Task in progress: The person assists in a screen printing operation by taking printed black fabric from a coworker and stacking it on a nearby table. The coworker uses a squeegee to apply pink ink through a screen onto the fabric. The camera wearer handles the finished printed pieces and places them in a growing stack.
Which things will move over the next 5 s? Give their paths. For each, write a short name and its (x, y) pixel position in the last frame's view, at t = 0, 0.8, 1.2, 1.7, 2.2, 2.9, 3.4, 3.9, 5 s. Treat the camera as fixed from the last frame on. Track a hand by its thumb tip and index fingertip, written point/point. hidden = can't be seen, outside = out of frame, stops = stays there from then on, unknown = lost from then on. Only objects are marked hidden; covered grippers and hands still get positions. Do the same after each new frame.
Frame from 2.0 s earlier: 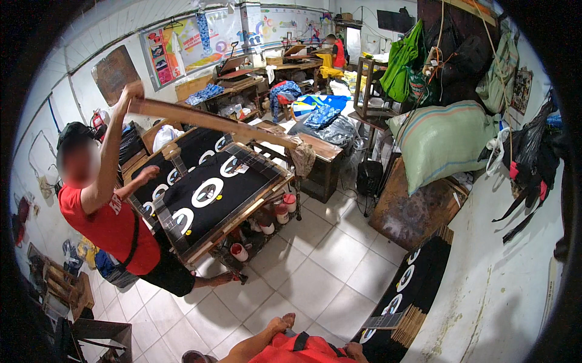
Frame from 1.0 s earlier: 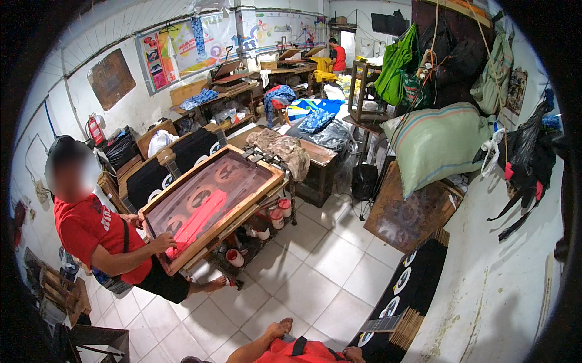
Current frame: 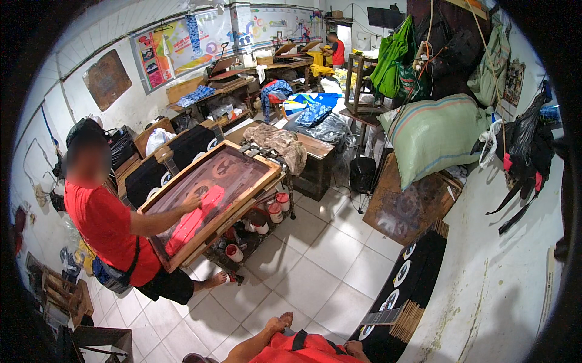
left hand: (288, 329)/(282, 327) (288, 325)/(283, 325) (291, 325)/(286, 326) (290, 324)/(285, 324) (286, 324)/(280, 324) (277, 324)/(273, 326) (275, 326)/(272, 328) (220, 304)/(224, 305) (159, 263)/(158, 265)
right hand: (344, 346)/(344, 345) (344, 348)/(344, 347) (345, 347)/(344, 346) (346, 346)/(344, 345) (345, 341)/(342, 341) (334, 343)/(336, 341) (334, 335)/(333, 338) (333, 336)/(336, 337) (248, 235)/(249, 232)

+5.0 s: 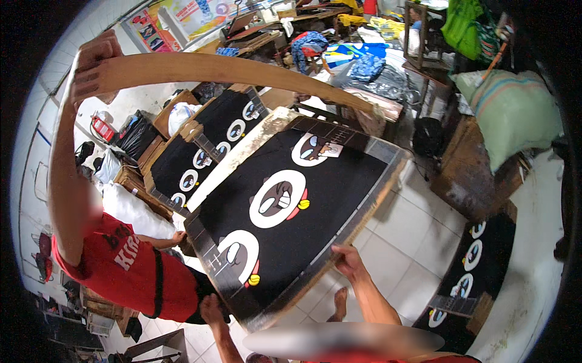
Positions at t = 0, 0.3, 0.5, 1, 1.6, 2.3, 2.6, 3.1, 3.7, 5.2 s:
board with black cat-print fabric: (278, 199) (365, 258) (423, 269) (462, 264) outside (409, 333) (408, 349) (415, 352) stops
left hand: (213, 295)/(212, 296) (254, 289)/(243, 278) (347, 231)/(335, 216) (479, 109)/(452, 113) outside/(469, 355) (372, 330)/(381, 318) (300, 341)/(301, 329) (316, 341)/(315, 332) (307, 343)/(305, 334) (309, 345)/(306, 337)
right hand: (335, 247)/(333, 239) (415, 337)/(416, 325) outside/(445, 352) outside outside (402, 358)/(405, 357) outside outside outside outside

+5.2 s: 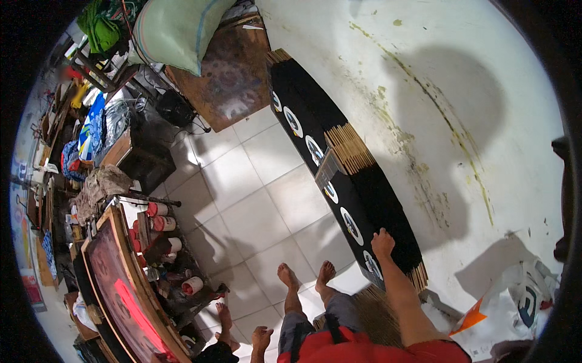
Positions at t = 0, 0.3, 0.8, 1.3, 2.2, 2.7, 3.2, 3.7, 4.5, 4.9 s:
board with black cat-print fabric: (353, 226) (315, 198) stops
left hand: (272, 331)/(266, 328) (265, 322)/(259, 320) (243, 302)/(238, 300) (257, 292)/(257, 296) (265, 281)/(267, 281) (267, 288)/(268, 287) (273, 289)/(274, 291) (269, 284)/(269, 286) (272, 288)/(272, 288) (272, 289)/(272, 291)
right hand: (375, 236)/(381, 232) (368, 264)/(374, 259) (345, 283)/(350, 281) (345, 246)/(349, 244) (323, 214)/(327, 214) (307, 205)/(308, 208) (313, 212)/(316, 215) (320, 212)/(325, 216) (312, 215)/(315, 219) (311, 212)/(312, 216)

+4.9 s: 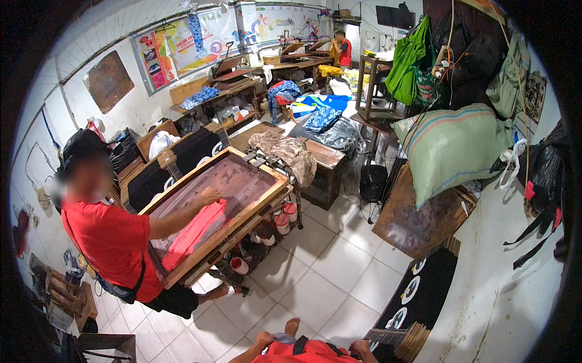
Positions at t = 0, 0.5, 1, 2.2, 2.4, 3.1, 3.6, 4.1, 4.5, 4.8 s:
board with black cat-print fabric: hidden hidden (215, 249) (273, 267) (309, 269) (352, 303) (341, 295) (352, 304) (378, 313) (393, 306)
left hand: (276, 340)/(273, 339) (270, 336)/(269, 338) (191, 295)/(189, 294) (188, 270)/(184, 268) (240, 227)/(234, 220) (347, 177)/(323, 179) (375, 287)/(371, 266) (330, 289)/(334, 277) (263, 319)/(258, 314) (285, 327)/(280, 326)
right hand: (351, 344)/(349, 346) (348, 348)/(348, 350) (309, 303)/(308, 304) (328, 328)/(329, 322) (359, 351)/(361, 339) outside (378, 324)/(389, 311) (369, 311)/(375, 311) (396, 315)/(402, 315) (411, 308)/(417, 307)

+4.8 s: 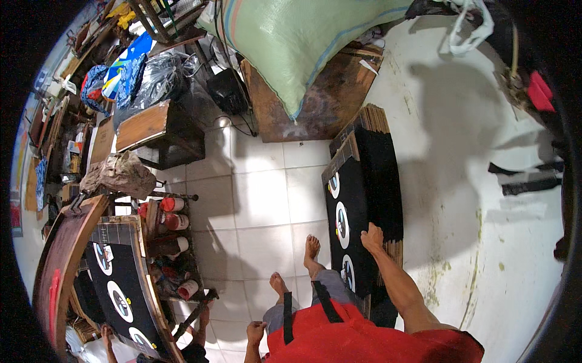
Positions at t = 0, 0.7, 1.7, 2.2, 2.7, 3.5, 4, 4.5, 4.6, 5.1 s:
board with black cat-print fabric: (343, 225) (348, 191) (348, 188) (348, 182) stops
left hand: (265, 324)/(261, 324) (263, 331)/(263, 332) (260, 322)/(260, 323) (225, 295)/(225, 294) (238, 321)/(241, 321) outside outside/(268, 362) (269, 362)/(268, 361) (270, 360)/(270, 359) (269, 340)/(269, 339)
right hand: (365, 233)/(371, 224) (364, 197)/(370, 194) (364, 193)/(374, 188) (331, 309)/(337, 307) (328, 311)/(332, 308) (374, 260)/(378, 260) (375, 260)/(379, 259) (374, 267)/(377, 266) (364, 281)/(368, 280) (351, 305)/(353, 303)

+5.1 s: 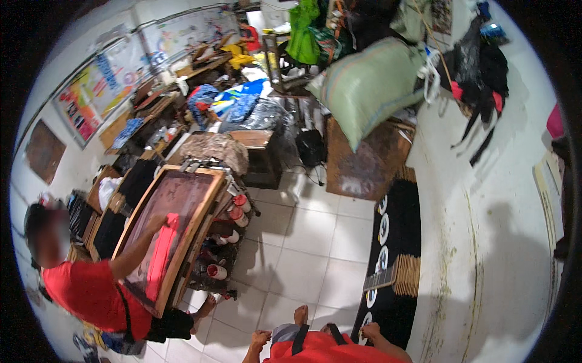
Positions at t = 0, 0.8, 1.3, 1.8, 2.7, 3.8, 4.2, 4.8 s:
board with black cat-print fabric: hidden hidden (184, 259) (161, 225) (294, 237) (302, 299) (332, 323) (356, 331)
left hand: (270, 332)/(269, 333) (247, 324)/(248, 327) (171, 308)/(170, 309) (153, 309)/(155, 310) (233, 140)/(221, 129) (313, 323)/(320, 313) (261, 319)/(263, 309) (251, 341)/(248, 335)
right hand: (361, 329)/(364, 329) (340, 322)/(340, 325) (220, 267)/(220, 268) (197, 244)/(198, 241) (345, 340)/(350, 320) (316, 340)/(324, 333) (337, 339)/(341, 339) (350, 356)/(355, 355)

